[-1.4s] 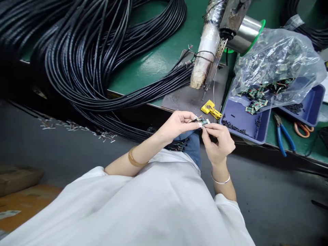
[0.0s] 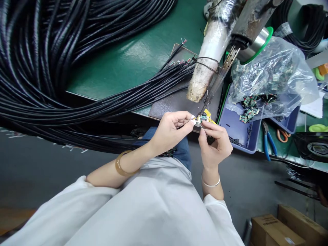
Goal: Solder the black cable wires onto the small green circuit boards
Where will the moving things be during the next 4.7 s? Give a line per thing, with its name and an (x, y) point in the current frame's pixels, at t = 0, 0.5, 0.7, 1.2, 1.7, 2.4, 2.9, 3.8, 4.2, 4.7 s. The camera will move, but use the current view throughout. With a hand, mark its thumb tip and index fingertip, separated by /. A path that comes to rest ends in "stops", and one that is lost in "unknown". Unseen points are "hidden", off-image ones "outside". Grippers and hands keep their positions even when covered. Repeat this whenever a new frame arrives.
small green circuit board: (202, 118) (205, 115) (204, 114) (203, 115) (203, 115) (202, 120) (202, 133) (205, 137) (202, 129) (202, 128)
black cable: (188, 122) (187, 119) (186, 119) (185, 119) (185, 119) (186, 121) (187, 127) (188, 135) (187, 129) (186, 128)
solder wire: (202, 127) (202, 120) (201, 121) (201, 123) (202, 120) (206, 105) (207, 114) (217, 110) (215, 109) (218, 111)
left hand: (196, 123)/(195, 128) (197, 119)/(199, 122) (197, 119)/(198, 122) (198, 120)/(198, 124) (197, 117)/(197, 123) (196, 122)/(197, 127) (198, 131)/(195, 133) (197, 141)/(194, 140) (195, 132)/(191, 133) (195, 129)/(190, 131)
right hand: (201, 131)/(202, 132) (201, 125)/(202, 128) (201, 126)/(202, 129) (201, 129)/(202, 132) (201, 126)/(202, 127) (205, 128)/(207, 130) (207, 133)/(210, 136) (209, 139)/(205, 131) (202, 140)/(200, 129) (199, 141)/(200, 128)

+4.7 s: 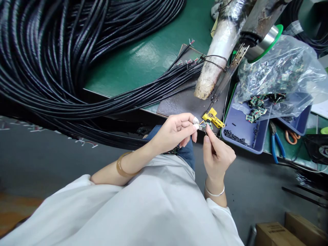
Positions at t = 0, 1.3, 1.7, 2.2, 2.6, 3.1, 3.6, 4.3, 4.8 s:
small green circuit board: (208, 126) (210, 130) (208, 128) (207, 135) (209, 128) (209, 116) (211, 112) stops
black cable: (193, 125) (193, 129) (193, 127) (193, 130) (193, 125) (193, 116) stops
solder wire: (225, 109) (227, 111) (227, 112) (223, 111) (228, 113) (217, 106) (212, 118) stops
left hand: (202, 126)/(197, 128) (202, 133)/(200, 134) (202, 128)/(197, 135) (204, 135)/(200, 137) (204, 128)/(198, 134) (205, 117)/(199, 124) (205, 113)/(203, 118) (205, 115)/(202, 120) (204, 116)/(201, 121)
right hand: (205, 139)/(206, 126) (209, 136)/(211, 126) (207, 138)/(205, 128) (213, 134)/(212, 125) (229, 133)/(233, 121) (210, 125)/(212, 127) (212, 123)/(215, 126) (212, 123)/(214, 126) (212, 125)/(213, 128)

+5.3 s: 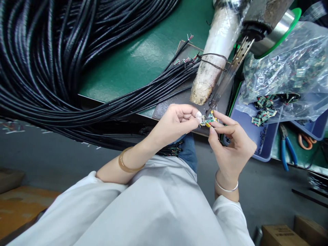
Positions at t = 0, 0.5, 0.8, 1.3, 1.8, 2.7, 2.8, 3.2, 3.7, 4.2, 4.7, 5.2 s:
small green circuit board: (210, 119) (210, 118) (208, 120) (210, 119) (208, 128) (201, 139) (200, 141) (204, 136) (206, 128) (210, 121) (208, 122) (204, 133)
black cable: (191, 118) (191, 117) (190, 118) (192, 117) (191, 125) (187, 135) (187, 137) (187, 131) (189, 127) (192, 118) (190, 119) (188, 124)
solder wire: (210, 124) (210, 124) (210, 125) (209, 123) (214, 122) (222, 117) (220, 115) (221, 119) (222, 111) (217, 108) (219, 106) (223, 117)
left hand: (203, 121)/(200, 125) (203, 123)/(200, 123) (201, 125)/(197, 126) (205, 124)/(200, 124) (202, 133)/(197, 133) (197, 141)/(193, 141) (197, 144)/(193, 143) (199, 138)/(193, 140) (200, 130)/(196, 134) (204, 121)/(201, 124) (203, 120)/(200, 125) (202, 129)/(198, 127)
right hand: (210, 131)/(212, 133) (211, 129)/(212, 133) (210, 130)/(211, 134) (212, 129)/(211, 130) (215, 130)/(215, 132) (206, 142)/(201, 134) (203, 143)/(198, 135) (209, 148)/(207, 140) (207, 136)/(209, 137) (209, 130)/(210, 129) (208, 131)/(210, 133) (209, 131)/(212, 136)

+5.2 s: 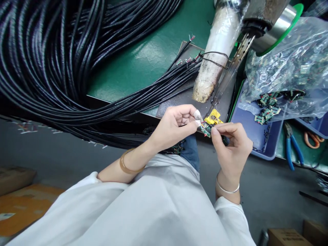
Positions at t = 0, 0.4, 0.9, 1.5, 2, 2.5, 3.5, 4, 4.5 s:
small green circuit board: (207, 131) (209, 131) (209, 127) (208, 129) (211, 121) (212, 118) (208, 123) (207, 124) (209, 120)
solder wire: (225, 115) (229, 111) (226, 107) (230, 111) (227, 107) (222, 104) (221, 108) (221, 109) (216, 111)
left hand: (205, 126)/(201, 125) (205, 132)/(200, 129) (202, 130)/(198, 129) (205, 130)/(199, 127) (205, 120)/(202, 118) (206, 119)/(202, 117) (202, 126)/(201, 121) (200, 123)/(200, 125) (201, 119)/(203, 121)
right hand: (212, 129)/(214, 133) (217, 136)/(214, 126) (209, 138)/(206, 130) (240, 141)/(254, 134) (211, 128)/(214, 131) (211, 126)/(212, 129) (211, 128)/(213, 131) (208, 129)/(209, 133) (209, 125)/(210, 128)

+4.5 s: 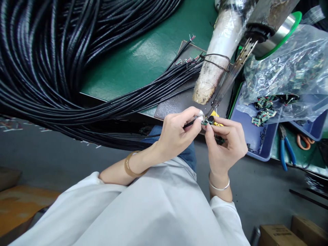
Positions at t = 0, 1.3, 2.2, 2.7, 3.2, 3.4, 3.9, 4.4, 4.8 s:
small green circuit board: (208, 122) (192, 222) (200, 144) (208, 137) (208, 142) (209, 144) (208, 137) (210, 120) (212, 118)
black cable: (190, 123) (175, 198) (185, 144) (186, 138) (189, 145) (186, 144) (190, 133) (191, 122) (191, 120)
solder wire: (215, 113) (260, 132) (232, 124) (217, 121) (218, 120) (222, 135) (219, 120) (216, 113) (209, 121)
left hand: (200, 121)/(202, 123) (170, 194)/(168, 203) (194, 146)/(193, 147) (200, 141)/(200, 142) (199, 150)/(201, 147) (201, 146)/(199, 149) (204, 138)/(199, 141) (204, 122)/(201, 125) (203, 122)/(203, 121)
right hand: (208, 126)/(210, 129) (261, 170)/(254, 168) unknown

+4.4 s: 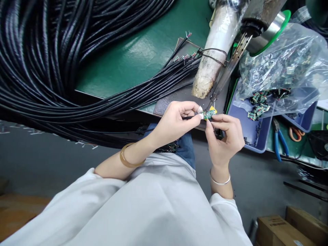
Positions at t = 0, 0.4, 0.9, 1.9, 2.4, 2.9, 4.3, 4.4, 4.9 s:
black cable: (190, 117) (190, 115) (189, 116) (189, 117) (188, 118) (181, 141) hidden hidden hidden
solder wire: (214, 107) (207, 115) (209, 118) (207, 119) (208, 120) (253, 123) (224, 108) (223, 108) (214, 114)
small green circuit board: hidden hidden hidden hidden hidden hidden (217, 128) (216, 133) (206, 126)
left hand: (202, 117)/(200, 120) (202, 117)/(202, 116) (201, 117)/(202, 117) (200, 118)/(201, 119) (201, 119)/(201, 121) (190, 144)/(190, 144) (205, 129)/(203, 131) (205, 129)/(202, 131) (204, 126)/(199, 125)
right hand: (209, 122)/(210, 127) (208, 119)/(209, 121) (208, 122)/(210, 127) (206, 123)/(208, 125) (208, 123)/(209, 126) (258, 154)/(267, 143) (221, 130)/(227, 136) (219, 129)/(223, 134) (208, 136)/(210, 138)

